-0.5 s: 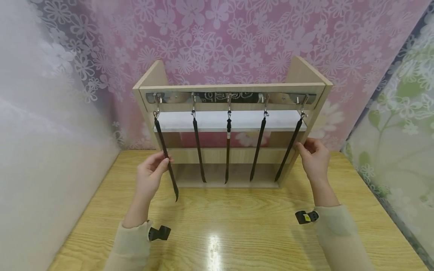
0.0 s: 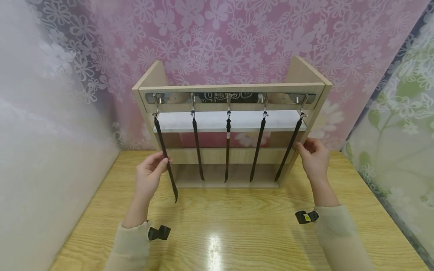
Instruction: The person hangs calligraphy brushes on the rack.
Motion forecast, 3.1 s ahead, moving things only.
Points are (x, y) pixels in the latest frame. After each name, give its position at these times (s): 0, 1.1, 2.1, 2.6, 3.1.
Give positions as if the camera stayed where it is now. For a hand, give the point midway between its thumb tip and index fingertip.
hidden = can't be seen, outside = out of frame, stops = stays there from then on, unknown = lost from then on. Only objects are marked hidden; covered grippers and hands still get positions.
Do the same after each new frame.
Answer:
dark calligraphy brush: (167, 159) (166, 155) (165, 151) (170, 150) (170, 150)
left hand: (174, 157) (173, 153) (170, 150) (181, 161) (203, 171)
right hand: (303, 141) (303, 141) (304, 142) (299, 153) (273, 166)

